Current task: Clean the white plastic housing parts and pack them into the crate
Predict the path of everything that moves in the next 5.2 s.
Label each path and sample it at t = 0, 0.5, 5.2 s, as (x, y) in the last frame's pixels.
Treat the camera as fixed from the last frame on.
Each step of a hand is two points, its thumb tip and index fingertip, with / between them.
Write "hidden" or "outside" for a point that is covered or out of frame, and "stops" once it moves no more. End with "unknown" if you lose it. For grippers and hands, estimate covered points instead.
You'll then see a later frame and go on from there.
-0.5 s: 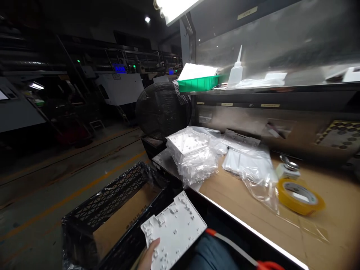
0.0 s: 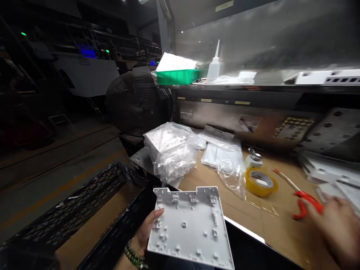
white plastic housing part: (188, 227) (277, 250) (155, 130)
stack of bagged white housings: (170, 150) (170, 150) (162, 150)
left hand: (166, 208)/(177, 209) (232, 185)/(230, 188) unknown

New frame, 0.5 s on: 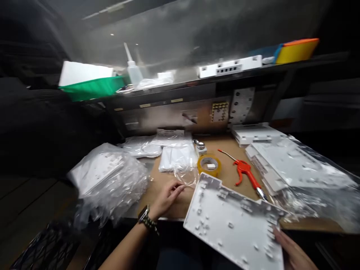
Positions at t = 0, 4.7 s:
white plastic housing part: (233, 224) (72, 166)
stack of bagged white housings: (108, 182) (97, 186)
right hand: (281, 233)/(269, 227) (86, 181)/(68, 182)

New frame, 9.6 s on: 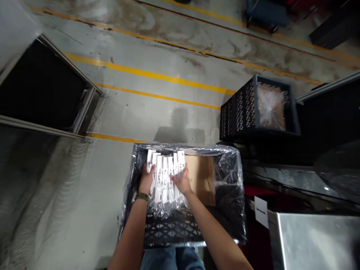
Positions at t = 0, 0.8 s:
left hand: (155, 165)/(147, 163) (173, 204)/(176, 185)
right hand: (170, 175)/(184, 164) (177, 210)/(182, 181)

